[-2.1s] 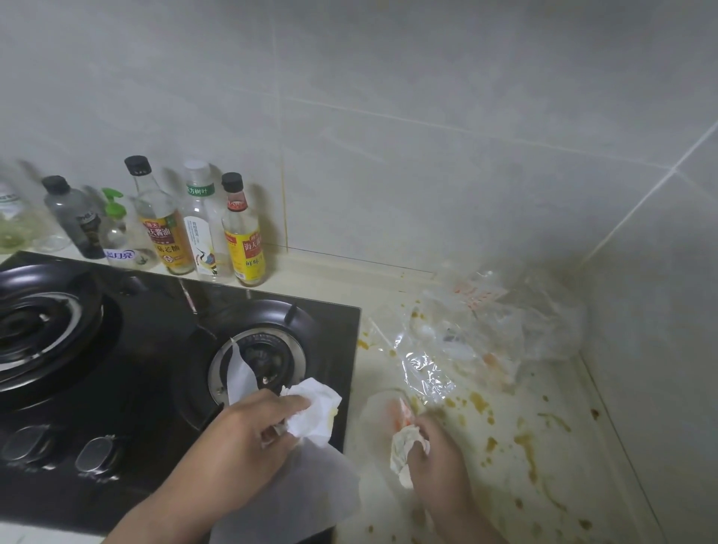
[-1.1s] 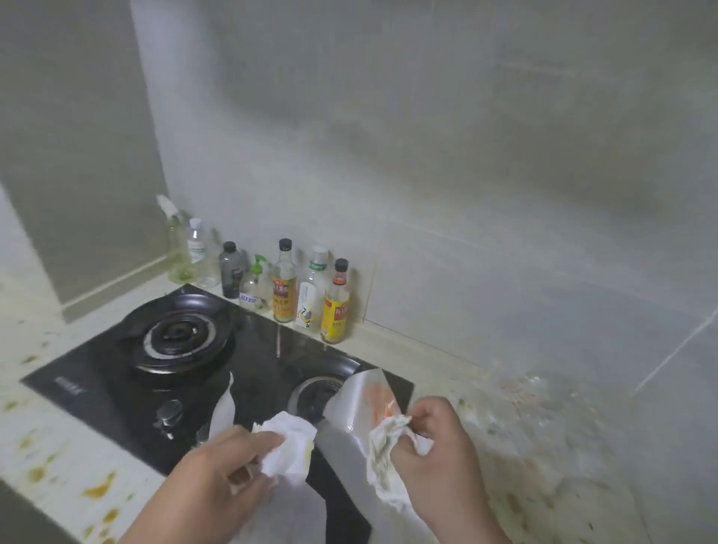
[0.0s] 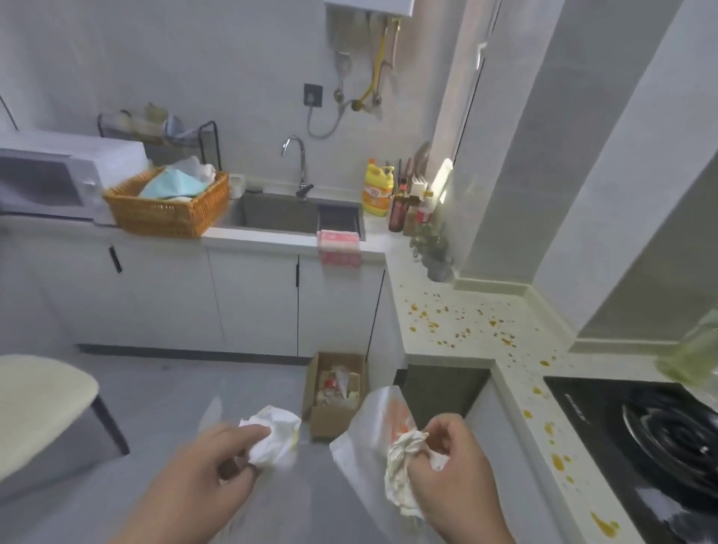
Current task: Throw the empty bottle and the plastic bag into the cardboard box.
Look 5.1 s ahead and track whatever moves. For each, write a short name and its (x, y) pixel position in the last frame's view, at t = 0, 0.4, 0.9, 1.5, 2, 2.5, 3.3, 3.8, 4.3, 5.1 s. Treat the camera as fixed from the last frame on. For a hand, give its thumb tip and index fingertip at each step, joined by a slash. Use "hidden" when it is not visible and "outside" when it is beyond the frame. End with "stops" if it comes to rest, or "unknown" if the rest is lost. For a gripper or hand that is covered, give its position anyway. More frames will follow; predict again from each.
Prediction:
white tissue with translucent plastic sheet: (273, 458) (266, 339) (310, 286) (312, 310) (325, 363) (330, 386) (338, 373) (338, 373) (338, 373) hidden
crumpled tissue with orange-stained plastic wrapper: (393, 458) (339, 353) (352, 297) (346, 327) (343, 378) (343, 391) (349, 389) (349, 389) (349, 389) hidden
left hand: (257, 480)/(281, 443) (255, 355)/(274, 323) (300, 296)/(313, 283) (306, 310)/(316, 310) (323, 363)/(330, 361) (331, 383)/(338, 382) (328, 324)/(333, 325) (328, 283)/(337, 271) (341, 243)/(348, 241) (398, 367)/(410, 361)
right hand: (412, 448)/(420, 444) (355, 343)/(357, 337) (363, 290)/(364, 284) (355, 322)/(356, 322) (351, 374)/(352, 375) (349, 387)/(351, 385) (352, 342)/(354, 337) (348, 297)/(350, 286) (372, 270)/(382, 263) (397, 516)/(410, 493)

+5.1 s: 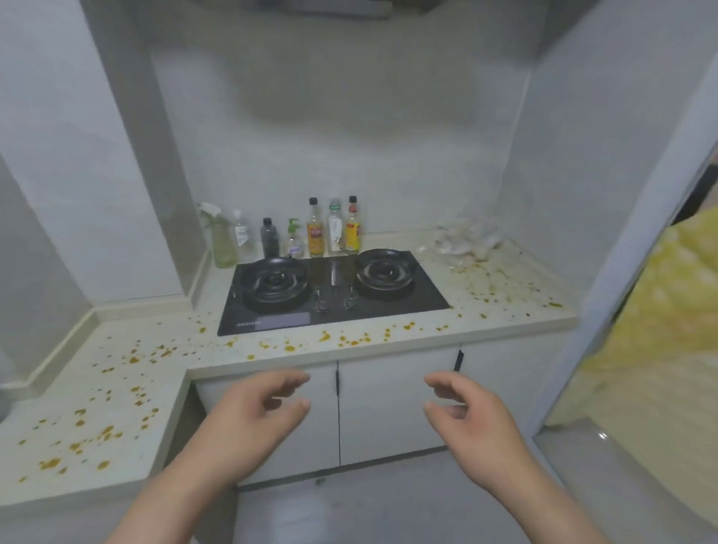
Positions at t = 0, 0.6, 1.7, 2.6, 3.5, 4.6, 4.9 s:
left hand: (308, 399)/(314, 379) (398, 292)/(404, 267) (479, 235)/(482, 229) (455, 244)/(457, 236) (446, 245)/(435, 238) (457, 252)/(441, 250) (448, 256)/(434, 255)
right hand: (423, 402)/(422, 381) (473, 296)/(473, 280) (530, 239)/(529, 229) (494, 236)/(489, 228) (461, 234)/(462, 216) (468, 236)/(459, 235) (468, 239)/(459, 238)

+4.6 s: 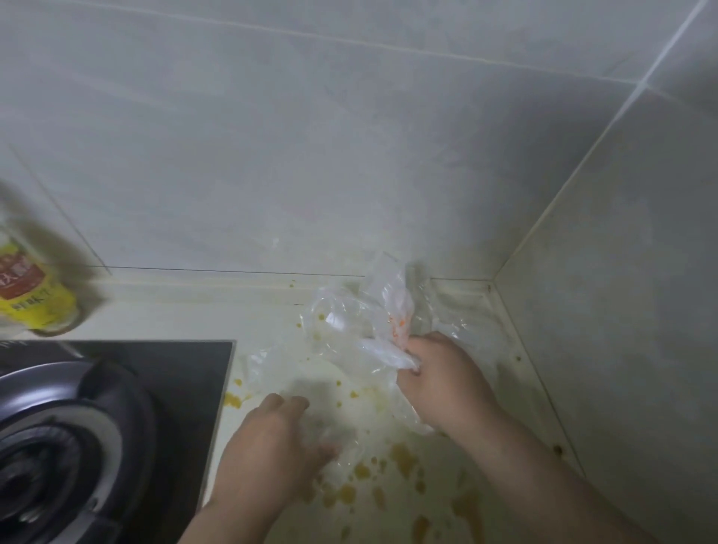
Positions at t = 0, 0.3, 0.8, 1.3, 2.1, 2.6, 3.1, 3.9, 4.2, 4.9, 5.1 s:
clear plastic wrapper: (328, 440) (311, 417) (314, 429) (271, 497) hidden hidden hidden hidden hidden hidden hidden
translucent plastic bag with orange print: (393, 337) (388, 342) (401, 342) (418, 363) outside hidden hidden hidden hidden hidden hidden
left hand: (345, 434)/(312, 388) (324, 415)/(291, 391) (285, 401)/(288, 407) (226, 478)/(231, 448) unknown
right hand: (408, 364)/(389, 340) (406, 375)/(385, 352) (417, 372)/(400, 347) (432, 419)/(415, 377) outside unknown

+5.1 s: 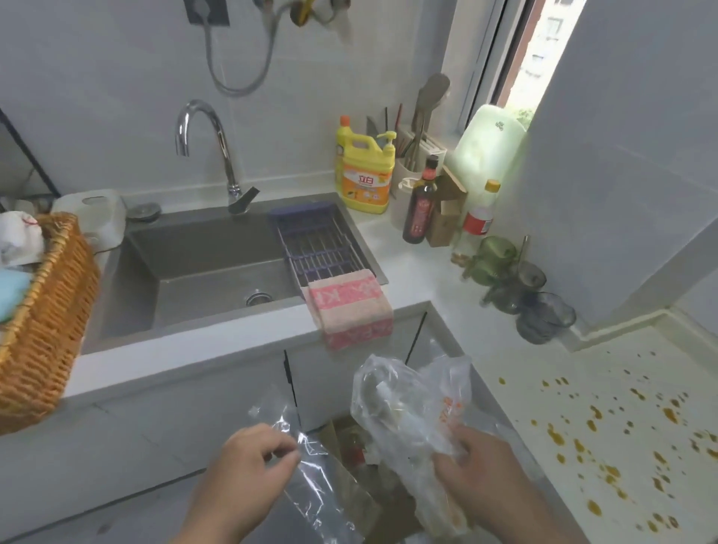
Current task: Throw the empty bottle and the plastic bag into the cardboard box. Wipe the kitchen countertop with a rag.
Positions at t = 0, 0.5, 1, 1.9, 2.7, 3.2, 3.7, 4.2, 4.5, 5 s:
clear plastic wrapper: (313, 477) (326, 433) (358, 444) (352, 462) (355, 475) (361, 447) hidden hidden hidden hidden
translucent plastic bag with orange print: (417, 428) (394, 390) (402, 413) (372, 445) (373, 454) (375, 429) stops
left hand: (299, 460)/(304, 459) (318, 418)/(320, 419) (353, 428)/(354, 429) (351, 448)/(348, 453) (357, 454)/(353, 457) (366, 440)/(367, 434) (384, 398)/(388, 382) (391, 358)/(390, 324) (364, 345)/(383, 320) (346, 307)/(349, 294)
right hand: (436, 456)/(426, 450) (413, 431)/(407, 429) (412, 444)/(411, 444) (378, 462)/(380, 463) (367, 469)/(374, 464) (380, 452)/(383, 444) (414, 414)/(413, 404) (465, 369)/(464, 360) (503, 351)/(500, 342) (476, 327)/(470, 318)

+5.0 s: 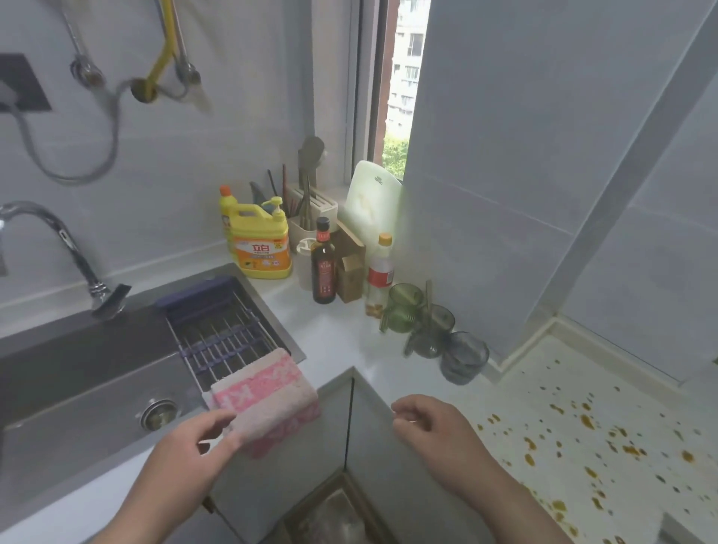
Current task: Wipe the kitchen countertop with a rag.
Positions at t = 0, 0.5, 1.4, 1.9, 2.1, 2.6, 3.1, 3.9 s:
pink and cream striped rag: (265, 400) (265, 400) (261, 398) (260, 403) (259, 398) (247, 373) (230, 329) (195, 291)
left hand: (244, 439)/(246, 422) (199, 406)/(202, 401) (232, 403)/(231, 401) (239, 407)/(242, 400) (235, 399)/(240, 390) (205, 354)/(212, 347) (197, 285)/(201, 259) (199, 227)/(211, 211)
right hand: (396, 422)/(388, 413) (302, 371)/(297, 365) (291, 373)/(301, 366) (286, 378)/(294, 389) (291, 371)/(291, 373) (279, 345)/(276, 349) (252, 300)/(244, 299) (249, 287)/(248, 270)

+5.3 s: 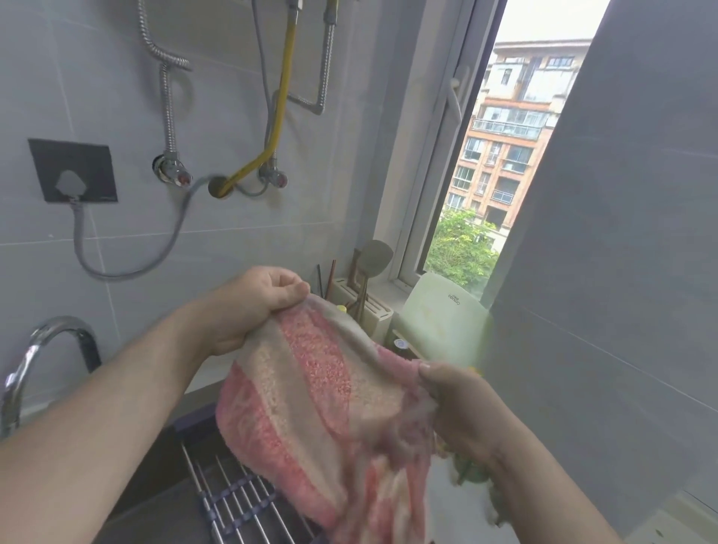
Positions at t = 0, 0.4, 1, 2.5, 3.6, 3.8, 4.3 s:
pink and cream striped rag: (331, 415) (335, 384) (348, 392) (328, 408) (333, 423) (343, 409) (359, 379)
left hand: (320, 287)/(306, 305) (357, 194)/(358, 212) (302, 317)/(310, 319) (279, 294)/(280, 295) (262, 340)/(273, 343) (280, 312)/(274, 301) (267, 287)/(281, 273)
right hand: (411, 370)/(389, 367) (360, 428)/(352, 423) (396, 307)/(383, 307) (450, 337)/(449, 311) (476, 349)/(460, 339) (483, 336)/(465, 326) (475, 310)/(482, 287)

